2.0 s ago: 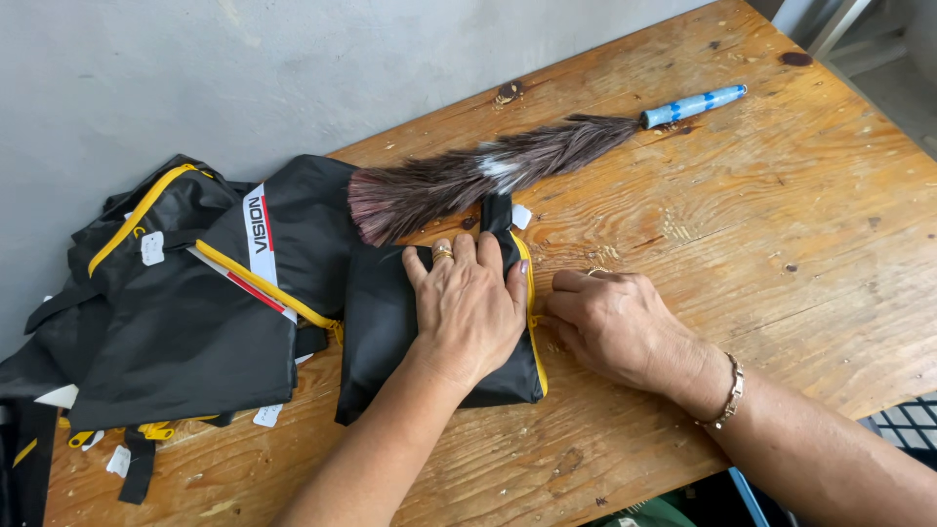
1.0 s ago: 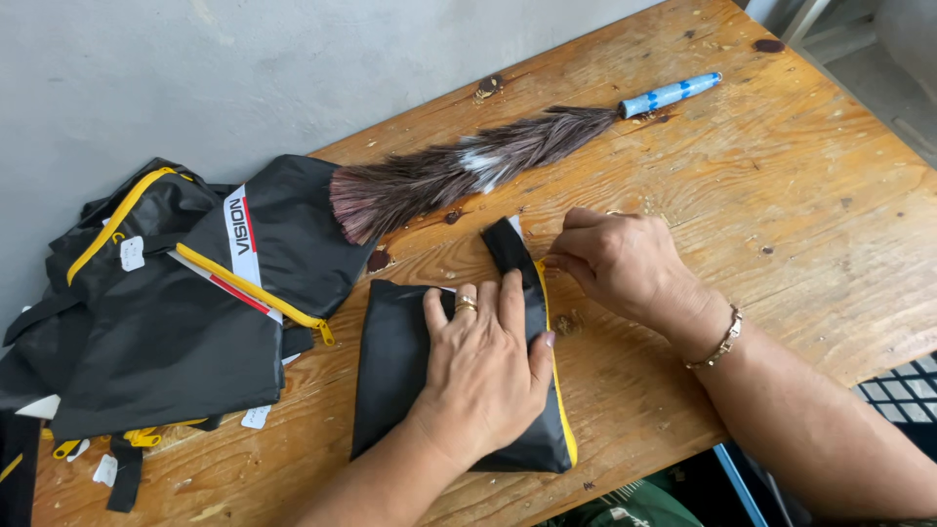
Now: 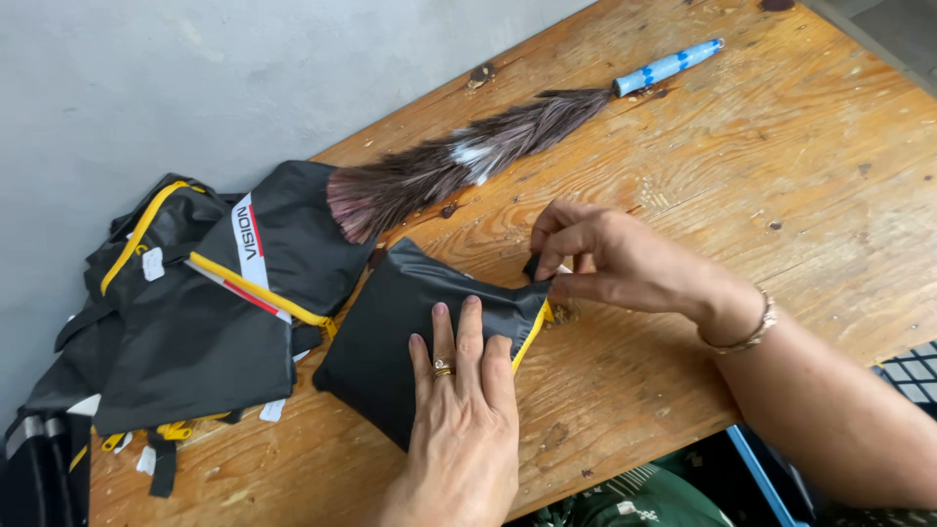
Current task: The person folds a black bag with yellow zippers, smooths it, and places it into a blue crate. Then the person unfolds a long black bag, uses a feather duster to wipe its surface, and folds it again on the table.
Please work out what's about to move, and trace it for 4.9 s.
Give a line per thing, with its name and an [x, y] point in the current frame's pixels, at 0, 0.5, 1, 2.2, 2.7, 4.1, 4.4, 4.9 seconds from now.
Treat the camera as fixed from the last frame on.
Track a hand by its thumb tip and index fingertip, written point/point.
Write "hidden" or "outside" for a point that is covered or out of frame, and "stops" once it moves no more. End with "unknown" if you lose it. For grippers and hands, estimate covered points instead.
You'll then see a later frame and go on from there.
stuffed black pouch with yellow zipper: [427, 340] [435, 365] [490, 335] [473, 333] [477, 334] [635, 362] [891, 411] outside
left hand: [492, 383]/[499, 339] [499, 463]/[445, 355] [421, 342]/[461, 239] [500, 331]/[464, 262] [441, 305]/[383, 277] [586, 387]/[506, 286] [883, 450]/[761, 283] outside
right hand: [542, 293]/[536, 286] [525, 324]/[538, 346] [563, 178]/[586, 191] [475, 361]/[476, 259] [496, 307]/[536, 228] [702, 368]/[730, 245] outside outside

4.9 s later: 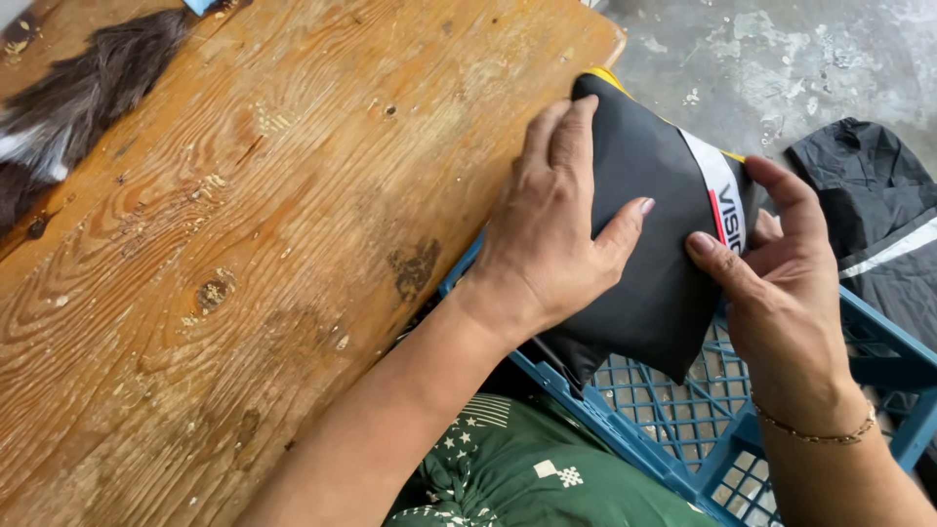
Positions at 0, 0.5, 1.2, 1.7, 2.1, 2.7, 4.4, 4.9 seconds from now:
stuffed black pouch with yellow zipper: [651, 234] [715, 186] [631, 219] [612, 201] [610, 207] [615, 211] [574, 225] hidden
left hand: [646, 202]/[587, 99] [707, 158]/[643, 68] [616, 217]/[603, 150] [617, 273]/[602, 220] [611, 279]/[600, 204] [608, 301]/[572, 229] [572, 322]/[566, 280] unknown
right hand: [698, 242]/[751, 162] [700, 228]/[790, 222] [634, 242]/[650, 255] [613, 220]/[635, 178] [602, 211]/[615, 179] [569, 211]/[609, 158] [567, 224]/[566, 216] unknown

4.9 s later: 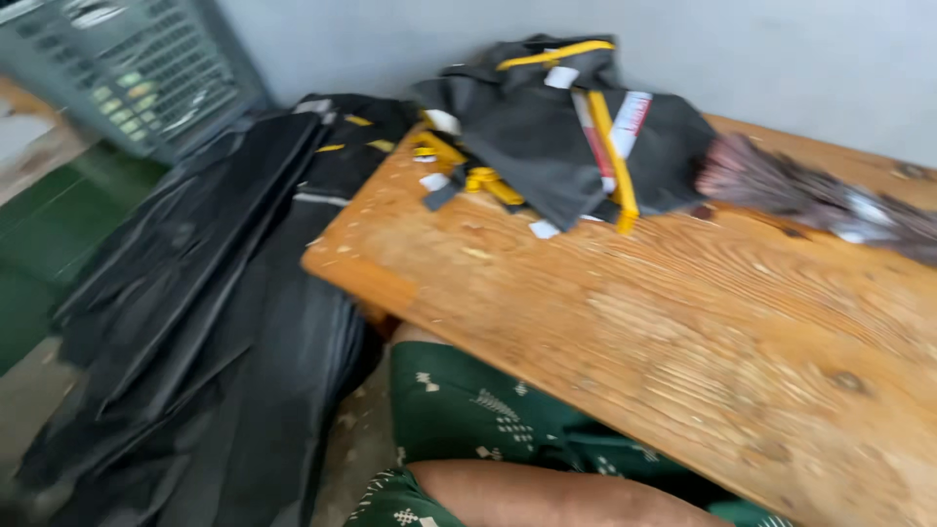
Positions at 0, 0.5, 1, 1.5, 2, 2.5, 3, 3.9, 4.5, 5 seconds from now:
long folded black cover with silver stripe: [198, 256] [198, 256] [198, 256] [47, 286] [118, 256] [154, 278] [132, 258] [147, 254] [151, 132] [606, 283]

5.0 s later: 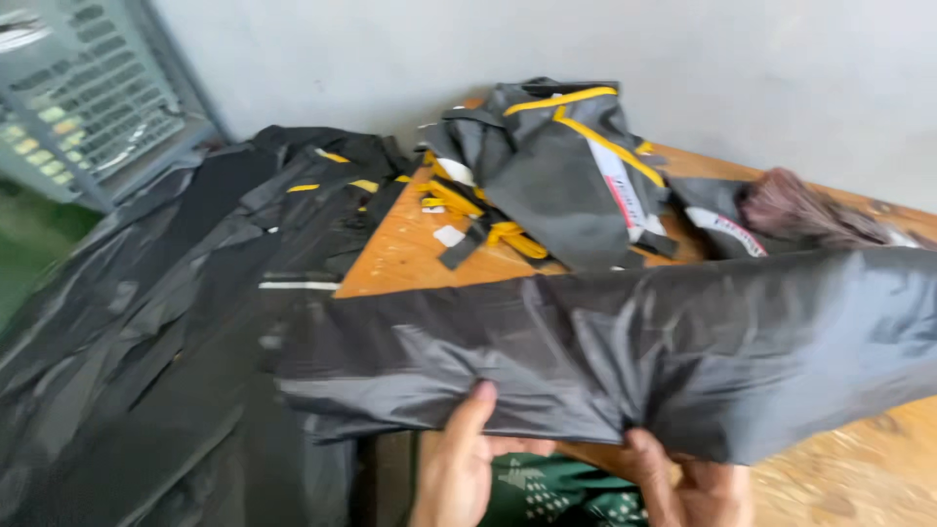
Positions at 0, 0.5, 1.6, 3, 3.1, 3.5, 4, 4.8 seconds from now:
long folded black cover with silver stripe: [644, 359] [682, 328] [893, 483] [907, 395] [903, 397] [913, 396] [925, 389] [917, 394]
feather duster with blue handle: [871, 234] [871, 234] [871, 234] [871, 234] [871, 234] [871, 234] [936, 275] [887, 253]
flat black pouch with yellow zipper: [725, 220] [725, 220] [725, 220] [818, 247] [791, 224] [717, 179] stops
left hand: [483, 387]/[495, 365] [518, 379]/[499, 354] [701, 427]/[699, 413] [818, 444]/[818, 376] [815, 449]/[820, 377] [802, 428]/[809, 357] [788, 392]/[750, 329] [761, 404]/[743, 318]
right hand: [636, 436]/[679, 399] [802, 410]/[803, 383] outside [782, 285]/[788, 287] [798, 274]/[809, 284] [742, 252]/[738, 225] [872, 273]/[866, 256] outside/[927, 255]

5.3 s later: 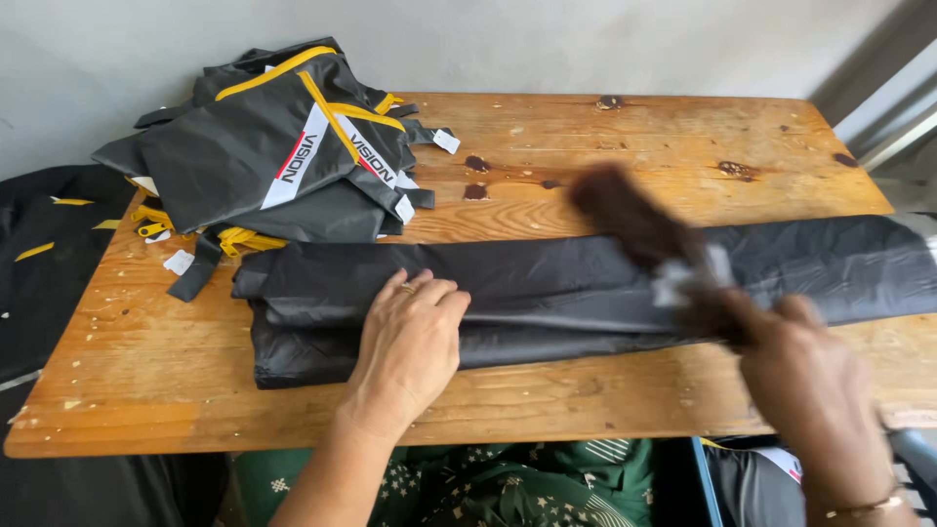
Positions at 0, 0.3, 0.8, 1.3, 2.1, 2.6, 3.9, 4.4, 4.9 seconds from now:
long folded black cover with silver stripe: [608, 297] [607, 326] [604, 279] [583, 282] [586, 286] [574, 297] [595, 274] [588, 269] [592, 276]
feather duster with blue handle: [703, 293] [682, 296] [681, 145] [630, 186] [664, 118] [598, 262] [541, 274] [592, 270] [713, 241]
left hand: [447, 312]/[468, 301] [441, 295]/[463, 289] [502, 275]/[492, 275] [546, 370]/[509, 304] [524, 422]/[529, 430] [500, 415]/[515, 357] [533, 308]/[491, 286] [519, 249]/[499, 212] [518, 253]/[467, 204]
right hand: [744, 341]/[716, 288] [680, 339]/[712, 265] [677, 171]/[726, 168] [647, 217]/[653, 200] [666, 171]/[668, 166] [644, 278]/[625, 258] [598, 305]/[572, 284] [655, 317]/[620, 263] [753, 279]/[728, 239]

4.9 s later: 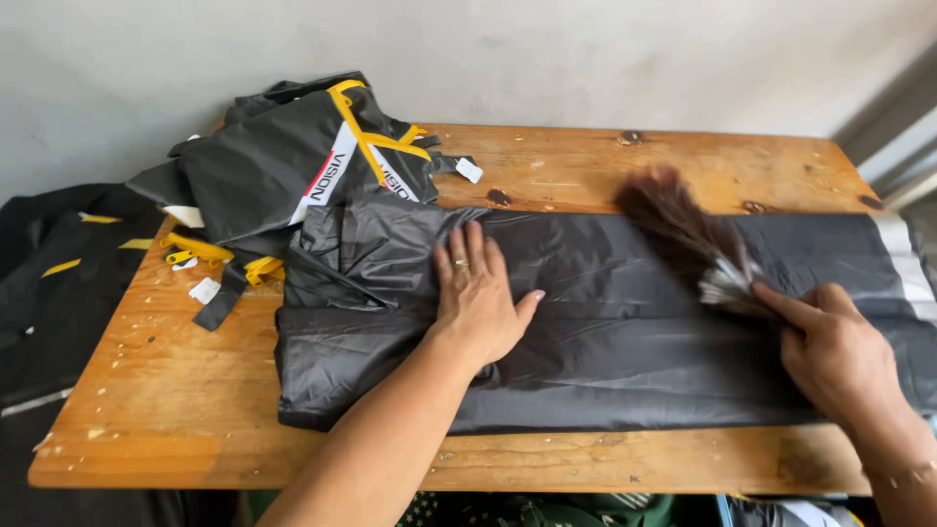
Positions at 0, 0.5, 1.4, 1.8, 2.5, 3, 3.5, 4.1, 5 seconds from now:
long folded black cover with silver stripe: [615, 319] [612, 325] [614, 323] [611, 325] [616, 320] [615, 328] [534, 334] [519, 339] [520, 336]
feather duster with blue handle: [739, 290] [571, 250] [618, 298] [701, 286] [646, 326] [659, 331] [583, 332] [759, 299] [622, 336]
left hand: [540, 292]/[491, 240] [547, 304]/[530, 285] [537, 309]/[526, 279] [542, 304]/[528, 257] [487, 271]/[486, 233] [501, 229]/[486, 225] [457, 225]/[446, 191] [559, 292]/[516, 245] [548, 300]/[528, 258]
right hand: [781, 331]/[754, 287] [607, 249]/[575, 232] [672, 337]/[641, 296] [743, 330]/[719, 289] [694, 358]/[678, 325] [692, 375]/[679, 351] [621, 374]/[603, 332] [792, 356]/[760, 311] [676, 383]/[640, 335]

